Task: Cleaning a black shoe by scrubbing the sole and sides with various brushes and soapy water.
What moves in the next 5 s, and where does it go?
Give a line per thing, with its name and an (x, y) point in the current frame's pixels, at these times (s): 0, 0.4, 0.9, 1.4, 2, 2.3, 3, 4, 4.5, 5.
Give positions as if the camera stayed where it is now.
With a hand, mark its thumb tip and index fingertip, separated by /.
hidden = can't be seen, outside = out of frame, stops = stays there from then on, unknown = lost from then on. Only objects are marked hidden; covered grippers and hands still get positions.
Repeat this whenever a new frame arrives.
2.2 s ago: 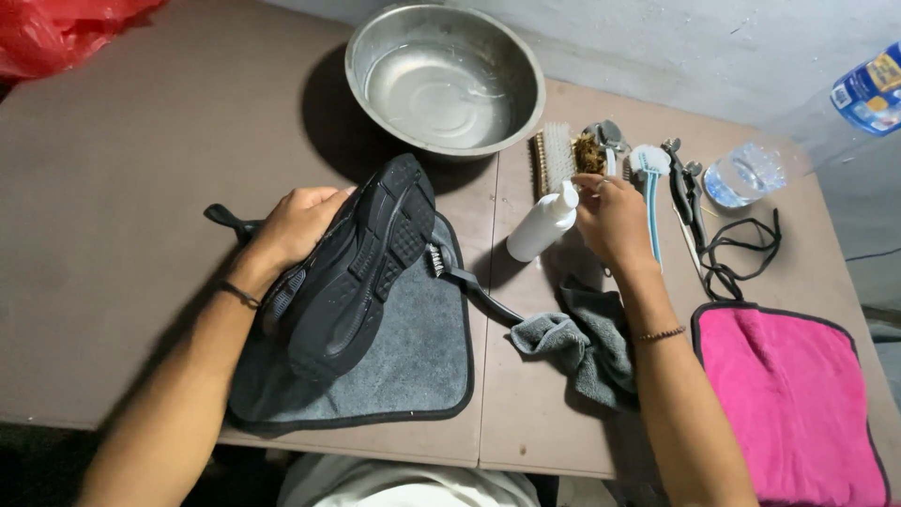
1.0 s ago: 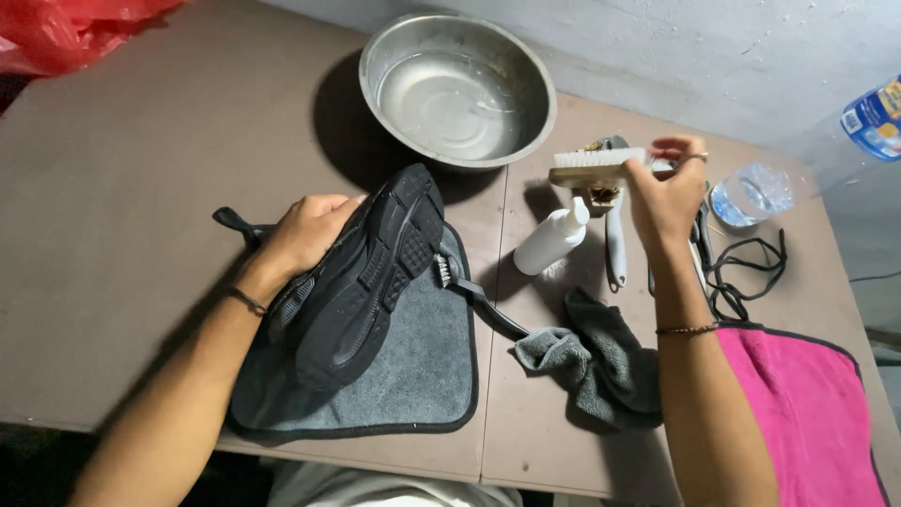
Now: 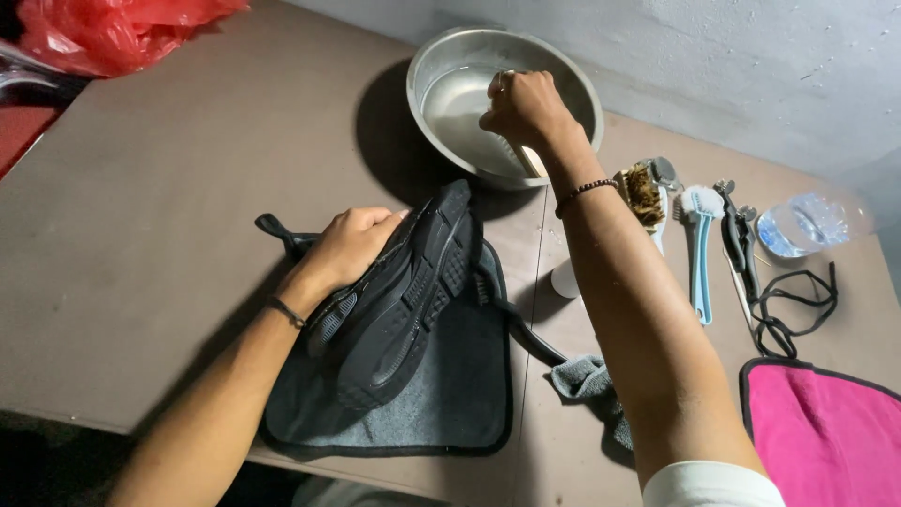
black shoe: (401, 293) (402, 294) (402, 291) (401, 293) (400, 289) (393, 290) (401, 280) (393, 278) (408, 262) (409, 263)
wooden scrub brush with white bristles: (524, 146) (515, 134) (508, 137) (492, 81) (516, 76) (457, 200) (413, 316) (417, 268) (352, 384) (376, 329)
right hand: (499, 113)/(496, 100) (500, 138)/(495, 93) (501, 140)/(501, 135) (491, 83)/(496, 87) (523, 58)/(544, 20) (459, 207)/(463, 143) (403, 343)/(396, 296) (394, 301)/(388, 258) (358, 390)/(341, 359) (367, 364)/(356, 334)

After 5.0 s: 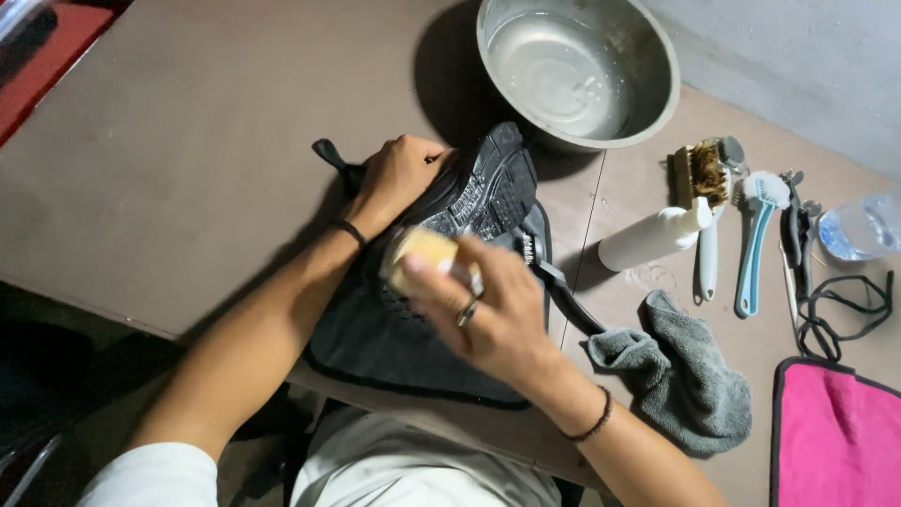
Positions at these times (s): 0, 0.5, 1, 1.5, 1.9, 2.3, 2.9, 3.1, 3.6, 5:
wooden scrub brush with white bristles: (434, 265) (510, 188) (456, 249) (440, 278) (449, 265) (484, 240) (460, 297) (533, 195) (442, 304) (521, 161)
left hand: (456, 153)/(425, 175) (459, 154)/(431, 181) (458, 153)/(431, 181) (459, 152)/(434, 181) (459, 152)/(436, 180) (457, 153)/(436, 182) (459, 152)/(439, 181) (464, 139)/(432, 184) (469, 145)/(427, 194) (487, 111)/(527, 140)
right hand: (418, 300)/(416, 265) (484, 225)/(491, 181) (446, 272)/(447, 237) (430, 301)/(425, 272) (442, 291)/(436, 266) (470, 279)/(465, 249) (463, 304)/(455, 272) (515, 231)/(519, 193) (458, 312)/(447, 280) (511, 202)/(555, 118)

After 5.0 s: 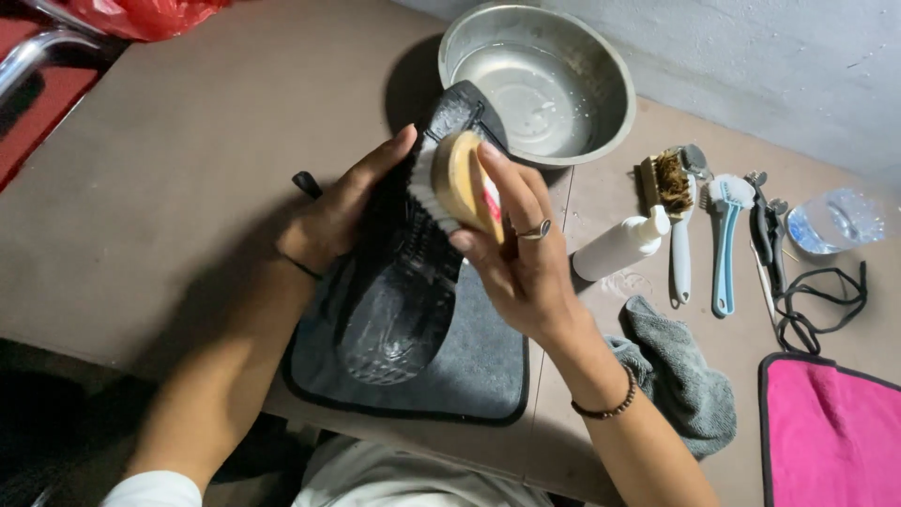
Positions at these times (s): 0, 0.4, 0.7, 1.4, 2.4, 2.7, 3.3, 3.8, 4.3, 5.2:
black shoe: (415, 246) (400, 284) (402, 283) (402, 279) (400, 278) (397, 277) (407, 278) (387, 273) (401, 279) (397, 279)
wooden scrub brush with white bristles: (462, 187) (484, 186) (498, 197) (516, 61) (529, 60) (480, 132) (495, 144) (456, 161) (496, 171) (470, 190)
left hand: (429, 143)/(477, 165) (427, 153)/(468, 183) (420, 168)/(443, 164) (406, 209)/(423, 170) (404, 220)/(416, 168) (405, 198)/(438, 165) (394, 167)/(442, 160) (406, 168)/(450, 179) (410, 181)/(436, 167) (426, 159)/(448, 167)
right hand: (459, 225)/(486, 147) (476, 224)/(486, 173) (490, 230)/(501, 185) (500, 77)/(528, 84) (517, 58)/(538, 69) (475, 127)/(488, 90) (484, 158)/(498, 115) (461, 186)/(478, 130) (488, 181)/(507, 135) (467, 213)/(485, 155)

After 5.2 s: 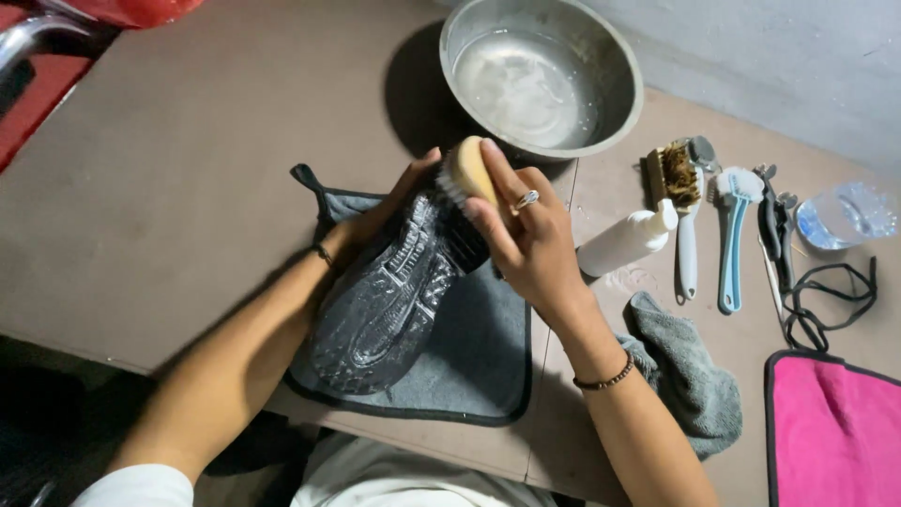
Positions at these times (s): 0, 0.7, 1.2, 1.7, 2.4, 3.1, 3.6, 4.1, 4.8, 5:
black shoe: (398, 275) (416, 280) (429, 280) (410, 283) (396, 280) (394, 279) (394, 278) (391, 278) (393, 287) (411, 256)
wooden scrub brush with white bristles: (473, 183) (502, 197) (525, 197) (473, 228) (502, 202) (494, 202) (542, 166) (444, 251) (431, 256) (510, 215)
left hand: (427, 151)/(450, 160) (429, 168)/(450, 169) (432, 159)/(449, 167) (424, 156)/(448, 175) (422, 153)/(446, 178) (426, 177)/(454, 196) (417, 170)/(435, 187) (399, 165)/(421, 172) (435, 159)/(473, 188) (399, 149)/(453, 178)
right hand: (470, 207)/(488, 147) (497, 217)/(518, 162) (528, 224)/(545, 179) (476, 271)/(494, 215) (499, 239)/(518, 187) (513, 224)/(533, 175) (529, 198)/(551, 156) (457, 280)/(472, 222) (443, 289)/(452, 231) (503, 255)/(532, 190)

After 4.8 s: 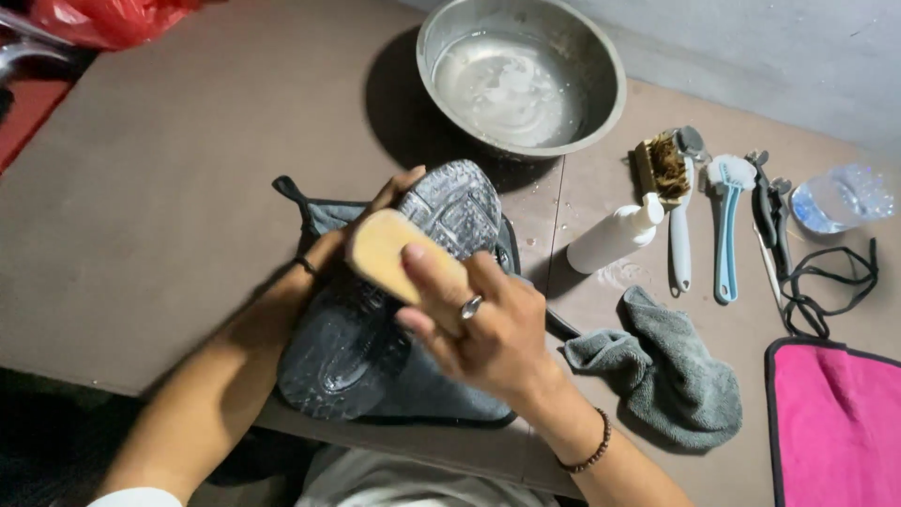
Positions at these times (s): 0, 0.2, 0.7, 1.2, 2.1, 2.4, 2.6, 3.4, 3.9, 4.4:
black shoe: (377, 296) (393, 264) (347, 275) (316, 334) (304, 293) (300, 296) (314, 302) (267, 365) (259, 355) (275, 326)
wooden scrub brush with white bristles: (408, 265) (486, 219) (458, 267) (456, 252) (472, 214) (448, 233) (365, 339) (448, 303) (427, 305) (372, 323)
left hand: (412, 164)/(454, 191) (373, 157)/(432, 182) (381, 366)/(278, 185) (319, 403)/(260, 316) (230, 362)/(226, 294) (272, 367)/(245, 317) (302, 388)/(210, 304) (219, 415)/(159, 276) (213, 399)/(153, 275) (207, 361)/(168, 253)
right hand: (422, 298)/(427, 239) (481, 260)/(506, 193) (467, 306)/(489, 230) (456, 287)/(477, 225) (470, 244)/(481, 193) (449, 282)/(460, 225) (394, 367)/(401, 296) (450, 327)/(464, 269) (434, 347)/(451, 279) (402, 376)/(426, 298)

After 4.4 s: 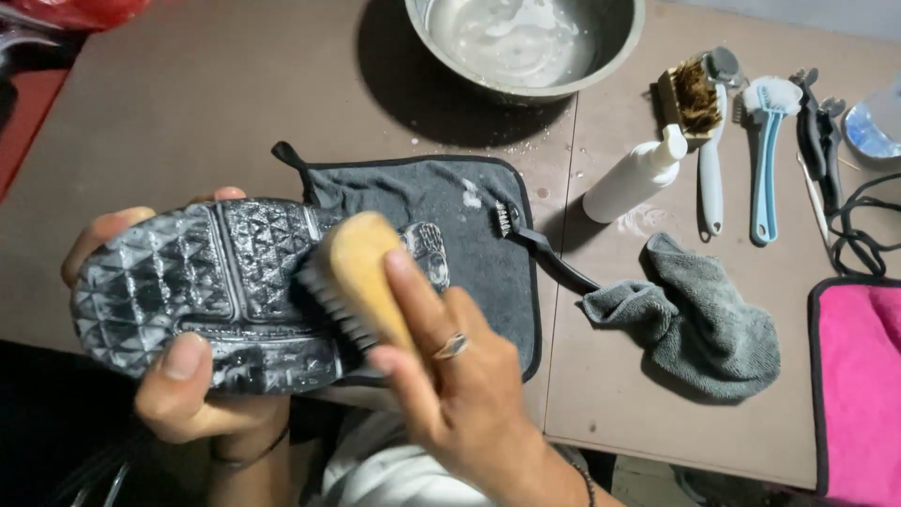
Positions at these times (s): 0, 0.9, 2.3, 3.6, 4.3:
black shoe: (253, 296) (262, 266) (263, 237) (334, 163) (388, 150)
wooden scrub brush with white bristles: (366, 289) (398, 268) (439, 262) (459, 258) (452, 225)
left hand: (179, 334)/(132, 226) (181, 290)/(154, 184) (194, 250)/(187, 148) (285, 108)/(270, 50) (331, 101)/(356, 26)
right hand: (401, 340)/(420, 259) (416, 320)/(431, 252) (439, 302)/(460, 239) (450, 286)/(484, 225) (462, 285)/(512, 201)

